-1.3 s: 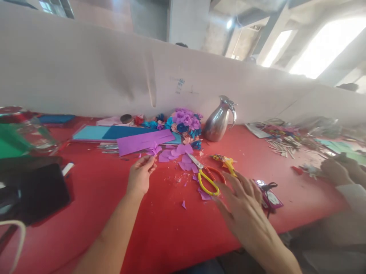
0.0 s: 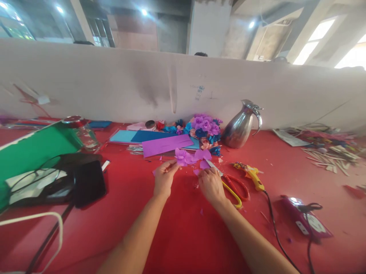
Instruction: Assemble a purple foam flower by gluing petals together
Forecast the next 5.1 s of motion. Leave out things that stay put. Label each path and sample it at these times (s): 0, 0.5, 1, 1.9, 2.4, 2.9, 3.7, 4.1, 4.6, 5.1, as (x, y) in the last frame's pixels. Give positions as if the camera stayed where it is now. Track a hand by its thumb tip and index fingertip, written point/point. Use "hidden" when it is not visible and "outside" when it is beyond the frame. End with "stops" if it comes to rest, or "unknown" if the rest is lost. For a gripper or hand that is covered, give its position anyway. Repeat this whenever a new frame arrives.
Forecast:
small curled purple petal: hidden (198, 172) (195, 173) (199, 173) (194, 175) (193, 177) (193, 173) (193, 176) (189, 192) (189, 192)
right hand: (201, 176)/(199, 179) (200, 173)/(196, 173) (202, 176)/(194, 178) (198, 176)/(198, 175) (195, 178)/(197, 176) (193, 180)/(193, 180) (195, 177)/(195, 181) (193, 178)/(193, 183) (221, 164)/(219, 166) (218, 176)/(215, 178)

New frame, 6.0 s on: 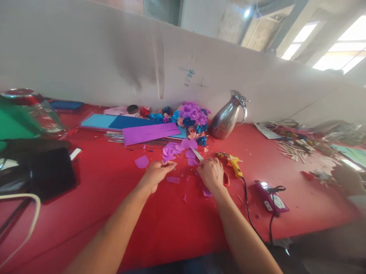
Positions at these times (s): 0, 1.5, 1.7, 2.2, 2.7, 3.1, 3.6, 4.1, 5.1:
purple foam flower: (169, 153) (174, 159) (176, 161) (171, 164) (172, 165) (174, 165) (175, 165) (175, 166) (167, 155)
yellow hot glue gun: (233, 162) hidden (238, 158) (207, 183) (199, 186) (200, 184) (201, 185) (199, 186) (225, 167)
left hand: (180, 164)/(176, 166) (178, 174)/(178, 172) (176, 177)/(177, 173) (174, 180)/(175, 179) (173, 183)/(175, 180) (172, 183)/(174, 180) (172, 183)/(174, 180) (172, 184)/(175, 180) (173, 168)/(170, 167)

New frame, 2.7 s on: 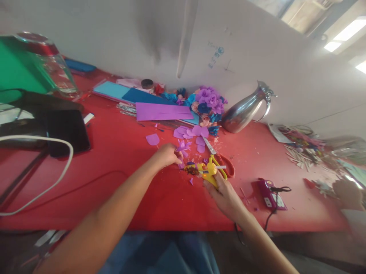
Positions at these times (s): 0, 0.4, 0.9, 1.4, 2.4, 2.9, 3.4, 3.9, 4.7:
purple foam flower: (182, 147) (183, 147) (184, 148) (184, 148) (179, 135) (183, 143) (189, 132) (185, 131) (186, 132)
yellow hot glue gun: (208, 170) (209, 169) (210, 169) (209, 170) (233, 158) (243, 153) stops
left hand: (181, 163)/(183, 161) (179, 163)/(182, 161) (179, 163)/(182, 161) (179, 164)/(182, 162) (184, 149)/(180, 148) (186, 145)/(182, 148) (186, 136)/(189, 139) (185, 141)/(186, 141) (190, 141)/(188, 140)

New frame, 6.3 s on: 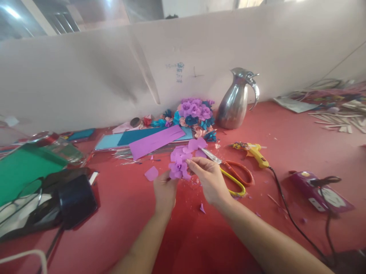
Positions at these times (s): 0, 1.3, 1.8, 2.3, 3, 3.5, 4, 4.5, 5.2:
left hand: (181, 171)/(181, 176) (180, 173)/(182, 170) (182, 173)/(184, 167) (181, 171)/(183, 164) (180, 170)/(181, 163) (181, 171)/(180, 163) (178, 171)/(179, 162) (176, 176)/(181, 164) (176, 170)/(176, 164)
right hand: (186, 160)/(184, 164) (184, 175)/(178, 166) (181, 170)/(179, 168) (179, 171)/(177, 168) (177, 173)/(177, 171) (177, 172)/(175, 171) (183, 170)/(181, 168) (184, 164)/(185, 169) (189, 165)/(189, 170)

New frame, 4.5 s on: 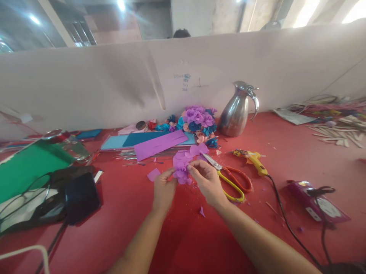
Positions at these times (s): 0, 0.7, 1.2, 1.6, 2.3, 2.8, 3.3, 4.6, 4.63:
left hand: (179, 178)/(184, 166) (179, 171)/(180, 166) (181, 174)/(183, 166) (180, 174)/(182, 167) (183, 175)/(183, 169) (182, 174)/(182, 168) (180, 176)/(183, 168) (182, 175)/(186, 175) (182, 176)/(186, 175)
right hand: (188, 167)/(188, 171) (192, 167)/(192, 173) (188, 177)/(182, 175) (189, 178)/(181, 178) (190, 179)/(183, 180) (190, 179)/(183, 178) (187, 180)/(182, 176) (179, 181)/(176, 179) (179, 182)/(175, 179)

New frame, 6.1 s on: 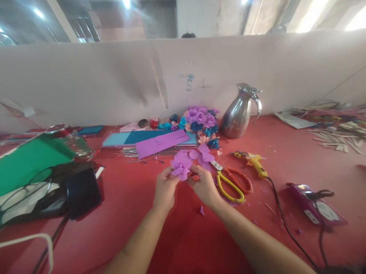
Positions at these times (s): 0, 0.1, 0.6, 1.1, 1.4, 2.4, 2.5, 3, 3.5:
purple foam flower: (181, 167) (183, 166) (182, 167) (177, 164) (169, 160) (171, 164) (171, 163) (162, 159) (156, 157)
small curled purple petal: hidden hidden hidden (188, 178) (188, 178) (187, 165) (185, 169) (184, 179) (184, 179)
left hand: (188, 172)/(185, 165) (188, 173)/(187, 166) (189, 174)/(188, 166) (183, 168)/(182, 165) (177, 163)/(174, 161) (174, 169)/(174, 164) (174, 167)/(173, 163) (171, 162)/(169, 160) (165, 161)/(163, 157)
right hand: (185, 176)/(182, 175) (187, 176)/(182, 176) (189, 176)/(182, 178) (194, 166)/(191, 166) (210, 162)/(207, 164) (192, 169)/(190, 173) (192, 172)/(190, 175) (210, 164)/(206, 166) (190, 154)/(189, 155)

